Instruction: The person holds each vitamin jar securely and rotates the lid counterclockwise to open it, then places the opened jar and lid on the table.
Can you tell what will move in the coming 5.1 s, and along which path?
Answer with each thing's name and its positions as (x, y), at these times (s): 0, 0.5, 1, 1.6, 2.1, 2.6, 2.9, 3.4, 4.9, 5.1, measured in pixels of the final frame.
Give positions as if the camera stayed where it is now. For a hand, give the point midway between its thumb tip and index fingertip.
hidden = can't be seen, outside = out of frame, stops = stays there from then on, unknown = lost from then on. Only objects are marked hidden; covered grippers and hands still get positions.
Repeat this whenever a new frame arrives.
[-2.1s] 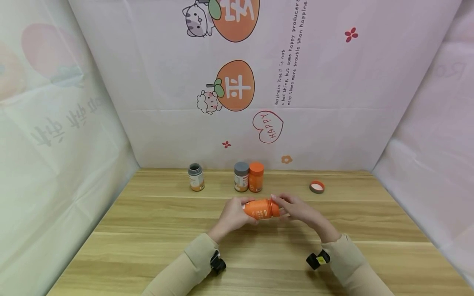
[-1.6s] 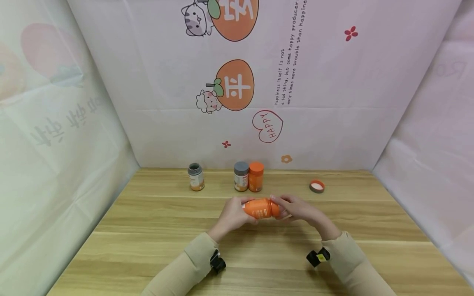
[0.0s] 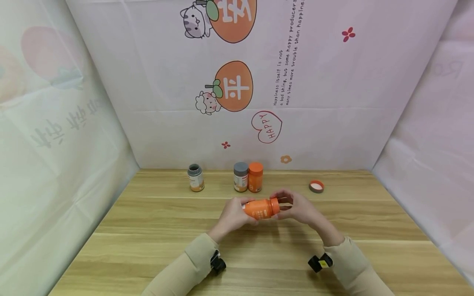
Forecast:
orange vitamin jar: (258, 209) (258, 209) (258, 209) (258, 210) (257, 209) (258, 209) (258, 209) (257, 207) (246, 198) (244, 196)
orange jar lid: (276, 206) (275, 206) (276, 208) (276, 210) (275, 207) (276, 206) (276, 206) (277, 204) (283, 198) (285, 198)
left hand: (262, 211) (262, 211) (262, 211) (263, 212) (262, 211) (262, 212) (261, 211) (261, 210) (252, 203) (249, 202)
right hand: (277, 207) (277, 204) (278, 198) (277, 201) (277, 202) (278, 204) (278, 203) (279, 200) (287, 195) (288, 195)

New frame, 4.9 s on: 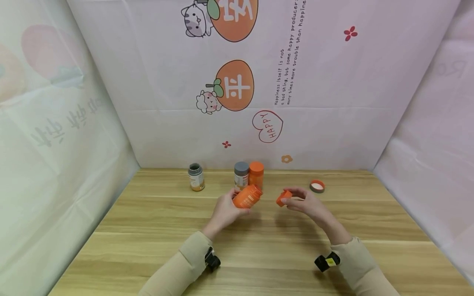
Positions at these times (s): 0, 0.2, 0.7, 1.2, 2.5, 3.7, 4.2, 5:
orange vitamin jar: (247, 197) (245, 195) (238, 193) (230, 188) (217, 187) (203, 186) (199, 188) (195, 189)
orange jar lid: (284, 198) (285, 198) (290, 198) (293, 198) (304, 197) (316, 198) (318, 199) (320, 199)
left hand: (252, 203) (250, 202) (244, 199) (235, 194) (223, 191) (210, 189) (206, 191) (201, 191)
right hand: (287, 195) (289, 195) (294, 195) (298, 197) (307, 196) (319, 198) (321, 199) (323, 200)

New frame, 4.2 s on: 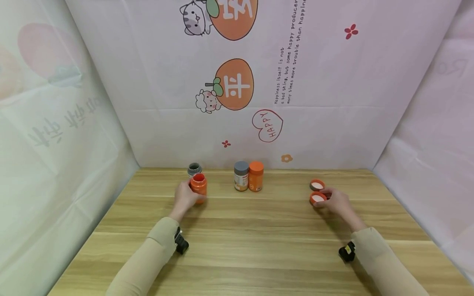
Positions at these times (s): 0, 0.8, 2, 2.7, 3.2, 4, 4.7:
left hand: (206, 191) (201, 191) (197, 189) (196, 188) (195, 194) (201, 202) (215, 199)
right hand: (321, 199) (323, 200) (327, 198) (330, 198) (333, 201) (330, 207) (313, 207)

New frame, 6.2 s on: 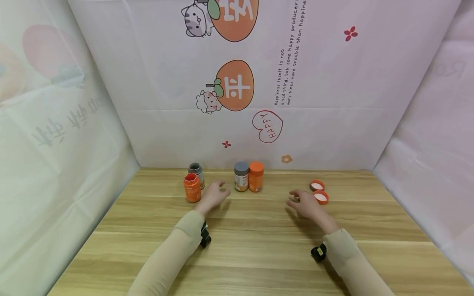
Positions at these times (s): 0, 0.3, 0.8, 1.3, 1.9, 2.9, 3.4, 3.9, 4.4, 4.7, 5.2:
gray vitamin jar with white label and gray lid: (241, 177) (241, 177) (241, 177) (241, 176) (241, 176) (241, 180) (242, 183) (244, 185) (247, 188) (247, 190) (250, 194)
left hand: (233, 186) (236, 184) (241, 180) (244, 181) (246, 179) (247, 185) (247, 189) (247, 191) (249, 194) (250, 196) (253, 201)

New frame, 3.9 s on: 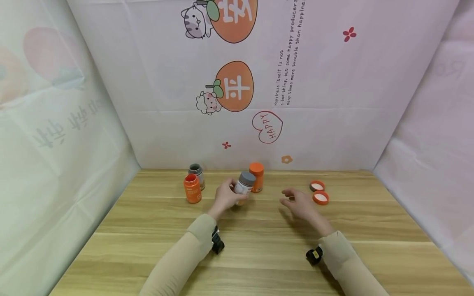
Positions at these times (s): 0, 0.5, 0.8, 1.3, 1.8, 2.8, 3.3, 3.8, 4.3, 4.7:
gray vitamin jar with white label and gray lid: (244, 186) (247, 188) (247, 190) (250, 195) (252, 199) (257, 209) stops
left hand: (247, 192) (249, 195) (250, 197) (253, 201) (254, 207) (259, 216) stops

